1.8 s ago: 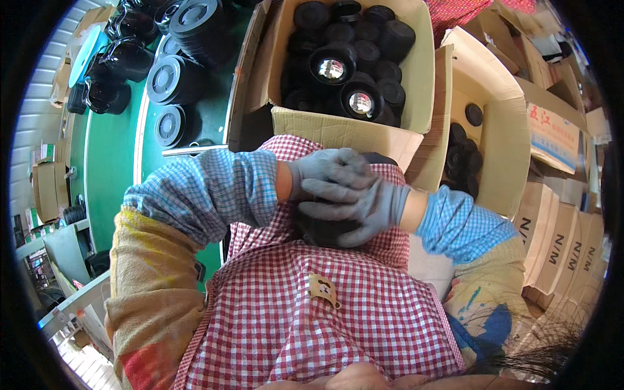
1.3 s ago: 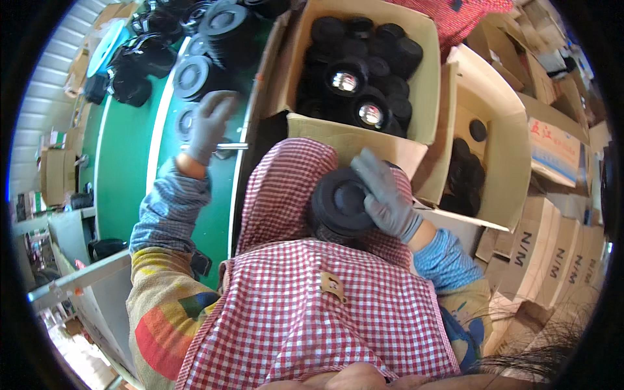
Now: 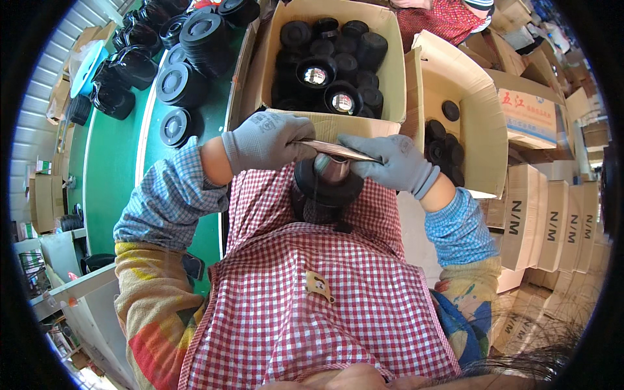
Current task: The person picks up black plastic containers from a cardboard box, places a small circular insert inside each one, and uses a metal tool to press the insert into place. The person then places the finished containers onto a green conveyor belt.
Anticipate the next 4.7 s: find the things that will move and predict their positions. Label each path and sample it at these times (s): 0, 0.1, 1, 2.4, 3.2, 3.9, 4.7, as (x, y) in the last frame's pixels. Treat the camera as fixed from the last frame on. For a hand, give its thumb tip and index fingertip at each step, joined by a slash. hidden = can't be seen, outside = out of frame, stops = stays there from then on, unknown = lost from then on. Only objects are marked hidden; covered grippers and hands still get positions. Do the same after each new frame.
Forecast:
black plastic jug: (325, 195) (325, 195) (325, 195) (325, 195) (321, 185) (337, 189) (333, 190)
metal T-handle tool: (333, 158) (334, 159) (318, 142) (331, 132) (394, 133) (365, 135) (375, 149)
left hand: (310, 154)/(305, 141) (311, 152)/(309, 140) (342, 131)/(337, 138) (317, 170)/(325, 172) (308, 200)/(309, 146) (322, 223)/(304, 176) (316, 202)/(332, 153)
right hand: (354, 168)/(343, 139) (353, 170)/(345, 140) (302, 209)/(285, 149) (324, 132)/(337, 134) (395, 152)/(387, 149) (366, 152)/(358, 144) (365, 172)/(358, 160)

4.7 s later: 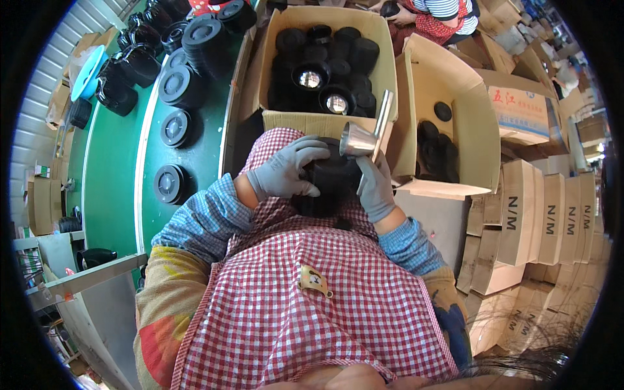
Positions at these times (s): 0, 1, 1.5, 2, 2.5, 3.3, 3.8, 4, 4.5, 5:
black plastic jug: (330, 180) (321, 186) (330, 178) (330, 178) (330, 178) (330, 178) (330, 178) (330, 178) (312, 176) (335, 210)
metal T-handle tool: (369, 138) (352, 128) (353, 135) (339, 145) (340, 150) (342, 151) (340, 153) (338, 141) (385, 134) (364, 154)
left hand: (314, 194)/(327, 146) (314, 200)/(311, 160) (291, 126)/(293, 109) (310, 136)/(315, 124) (314, 160)/(312, 147) (333, 140)/(322, 143) (331, 132)/(327, 140) (325, 122)/(326, 122) (280, 199)/(278, 183) (290, 228)/(291, 210)
right hand: (360, 162)/(353, 151) (346, 150)/(348, 148) (372, 152)/(373, 146) (356, 156)/(351, 146) (360, 153)/(337, 138) (355, 170)/(328, 146) (346, 164)/(337, 148) (345, 146)/(334, 139) (383, 143)/(382, 135) (370, 200)/(370, 152)

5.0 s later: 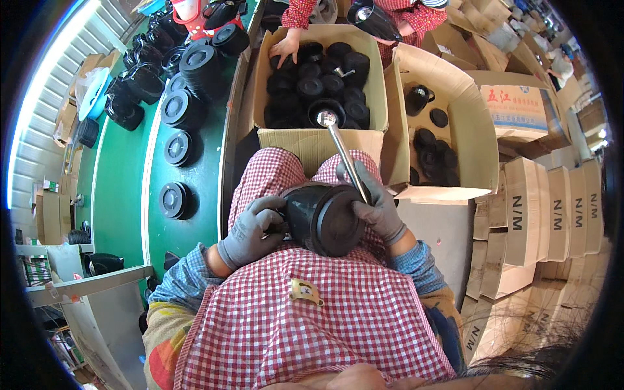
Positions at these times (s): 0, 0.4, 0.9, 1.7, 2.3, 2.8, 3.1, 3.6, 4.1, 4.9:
black plastic jug: (322, 219) (312, 216) (298, 208) (118, 143) (119, 133) stops
metal T-handle tool: (347, 164) (338, 167) (319, 174) (315, 129) (198, 173) stops
black plastic jug: (103, 263) (103, 263) (103, 263) (103, 263) (103, 263) (100, 272) (86, 215) (253, 137) (322, 200) (302, 184)
left hand: (282, 238)/(281, 221) (257, 201)/(273, 210) (264, 205)/(277, 207) (120, 148)/(118, 152) (122, 192)/(113, 191) (104, 260)/(99, 272) (97, 221)/(91, 222) (231, 169)/(230, 158) (298, 169)/(311, 160) (230, 132)/(229, 118)
right hand: (354, 208)/(355, 163) (338, 237)/(355, 164) (320, 244)/(338, 172) (326, 158)/(330, 139) (223, 173)/(210, 163) (257, 137)/(251, 119) (307, 134)/(305, 119) (322, 130)/(319, 100) (337, 202)/(341, 179) (321, 192)/(315, 170)

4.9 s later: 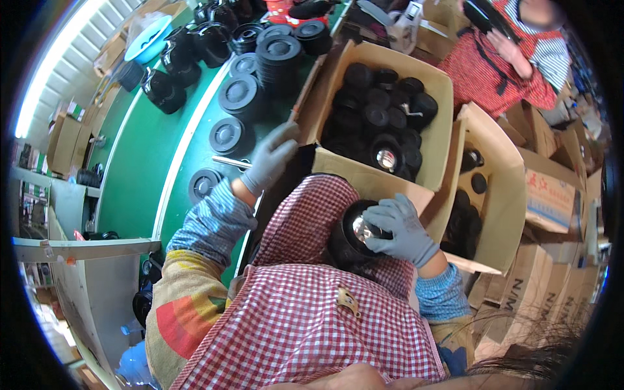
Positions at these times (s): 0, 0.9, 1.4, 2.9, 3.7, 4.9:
black plastic jug: (358, 234) (381, 246) (381, 246) (381, 246) (381, 246) (368, 221)
round black plastic insert: hidden (291, 112) (385, 210) (368, 232) (366, 229) (366, 222)
left hand: (293, 145)/(295, 128) (257, 128)/(266, 109) (365, 187)/(384, 190) (357, 222)/(367, 220) (358, 223)/(369, 211) (400, 207)/(393, 204)
right hand: (368, 242)/(370, 218) (397, 199)/(396, 170) (412, 216)/(394, 208) (385, 223)/(375, 229) (373, 232)/(377, 207) (339, 259)/(326, 226)

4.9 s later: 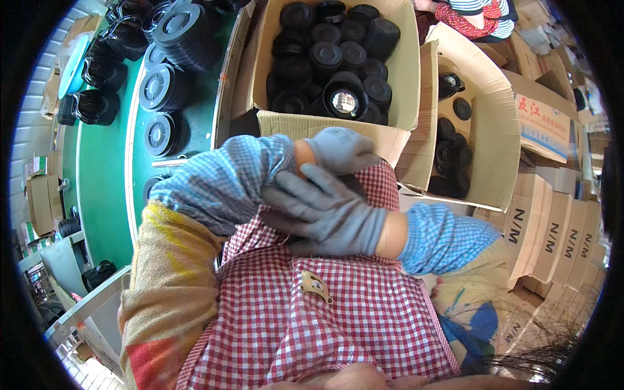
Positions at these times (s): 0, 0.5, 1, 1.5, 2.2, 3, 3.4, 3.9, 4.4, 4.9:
metal T-handle tool: (177, 161) (177, 161) (177, 161) (177, 161) (177, 161) (230, 151) (328, 194) (336, 188) (334, 193) (352, 210)
black plastic jug: (317, 210) (327, 219) (327, 219) (328, 221) (300, 226) (322, 215) stops
round black plastic insert: (331, 190) (327, 204) (327, 205) (327, 207) (328, 204) (330, 200) (326, 195) stops
left hand: (370, 165)/(361, 160) (353, 178)/(364, 168) (351, 175)/(357, 160) (356, 187)/(360, 170) (367, 168)/(355, 162) (222, 169)/(215, 151) (304, 183)/(309, 160) (320, 174)/(331, 154) (332, 164)/(332, 161) (339, 227)/(357, 200)
right hand: (303, 246)/(275, 216) (339, 232)/(312, 193) (342, 234)/(314, 197) (341, 236)/(314, 209) (313, 241)/(288, 212) (328, 188)/(322, 143) (359, 192)/(360, 160) (365, 209)/(358, 176) (344, 230)/(324, 183) (368, 186)/(317, 148)

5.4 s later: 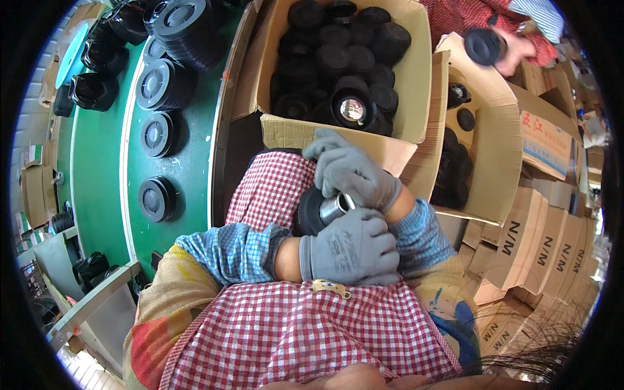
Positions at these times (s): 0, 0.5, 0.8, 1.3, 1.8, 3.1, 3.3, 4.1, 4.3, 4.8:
metal T-handle tool: (339, 205) (352, 211) (381, 131) (410, 161) (199, 161) (185, 169) stops
black plastic jug: (312, 219) (312, 219) (312, 219) (311, 207) (86, 155) (85, 126) stops
round black plastic insert: (320, 210) (320, 210) (320, 210) (307, 172) hidden hidden hidden hidden hidden hidden
black plastic jug: hidden hidden hidden hidden (82, 281) (69, 281) (69, 260) (299, 219) (327, 242) (335, 223)
left hand: (384, 271)/(388, 259) (317, 263)/(305, 259) (259, 210)/(271, 192) (305, 235)/(313, 230) (88, 174)/(87, 174) (87, 263)/(82, 273) (81, 244)/(76, 247) (264, 235)/(267, 231) (298, 252)/(307, 250) (272, 205)/(281, 188)
right hand: (332, 184)/(330, 191) (350, 215)/(365, 198) (397, 138)/(389, 140) (408, 173)/(409, 160) (230, 155)/(219, 142) (365, 144)/(363, 134) (367, 149)/(363, 140) (384, 204)/(384, 171) (358, 218)/(356, 189) (346, 233)/(341, 204)

